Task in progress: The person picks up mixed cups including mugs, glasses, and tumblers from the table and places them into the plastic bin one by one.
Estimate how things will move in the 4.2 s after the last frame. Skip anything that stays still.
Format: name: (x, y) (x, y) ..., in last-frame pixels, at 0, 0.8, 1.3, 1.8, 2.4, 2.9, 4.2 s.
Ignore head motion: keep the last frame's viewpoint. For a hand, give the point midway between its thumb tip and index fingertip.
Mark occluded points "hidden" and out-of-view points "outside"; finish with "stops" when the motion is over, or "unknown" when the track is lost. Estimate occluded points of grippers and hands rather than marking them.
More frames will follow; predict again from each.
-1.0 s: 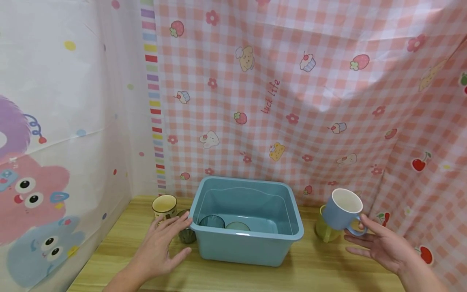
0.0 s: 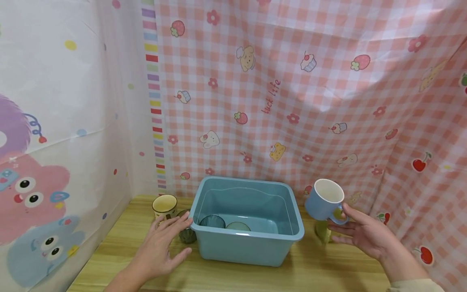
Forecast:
blue mug with white interior: (324, 200) (315, 193) (309, 189) (303, 186) (299, 184) (294, 182) (276, 182)
right hand: (337, 209) (329, 201) (319, 195) (314, 193) (305, 188) (302, 187) (288, 187)

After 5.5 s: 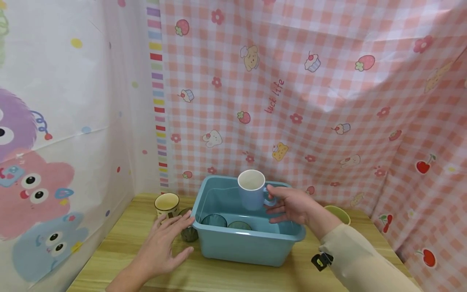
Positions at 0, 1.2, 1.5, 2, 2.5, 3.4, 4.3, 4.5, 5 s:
blue mug with white interior: (252, 190) (238, 197) (235, 198) (230, 196) (227, 190) (219, 188) (221, 204) (222, 207) (226, 208)
right hand: (266, 191) (251, 194) (248, 194) (244, 191) (241, 186) (230, 182) (231, 197) (230, 199) (235, 204)

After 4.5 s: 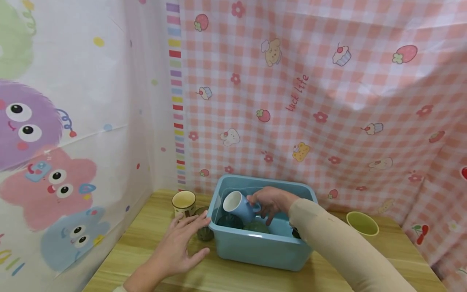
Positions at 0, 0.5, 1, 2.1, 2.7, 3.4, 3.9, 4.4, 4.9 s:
blue mug with white interior: (239, 208) (243, 210) (248, 213) (237, 212) stops
right hand: (247, 199) (251, 205) (261, 211) (249, 207) (253, 179) (276, 161) (293, 159) (308, 163) (319, 164)

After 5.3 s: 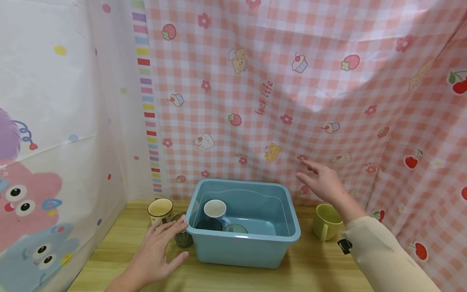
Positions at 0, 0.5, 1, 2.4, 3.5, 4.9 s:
right hand: (294, 165) (303, 171) (316, 176) (349, 195) unknown

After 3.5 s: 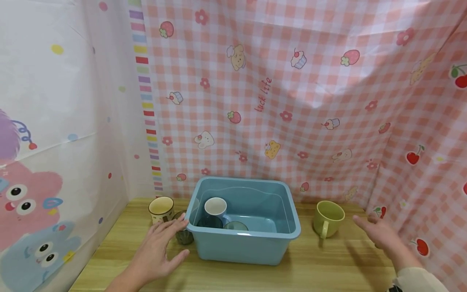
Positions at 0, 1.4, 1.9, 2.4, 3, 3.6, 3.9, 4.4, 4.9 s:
green mug: (328, 219) (329, 220) (330, 218) (330, 214) (330, 210) (331, 204) (332, 200) (333, 195) (334, 191)

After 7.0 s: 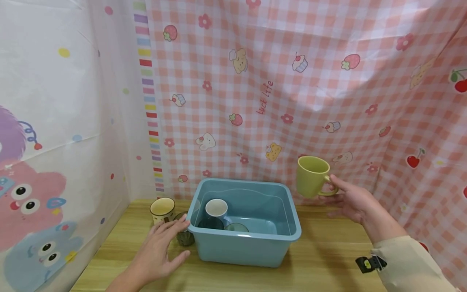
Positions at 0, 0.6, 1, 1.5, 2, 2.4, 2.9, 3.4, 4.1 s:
green mug: (312, 176) (304, 173) (298, 172) (291, 171) (282, 170) (277, 169) (271, 167) (266, 168) (258, 167)
right hand: (324, 181) (316, 178) (311, 176) (304, 174) (296, 174) (291, 172) (286, 170) (281, 170) (273, 169)

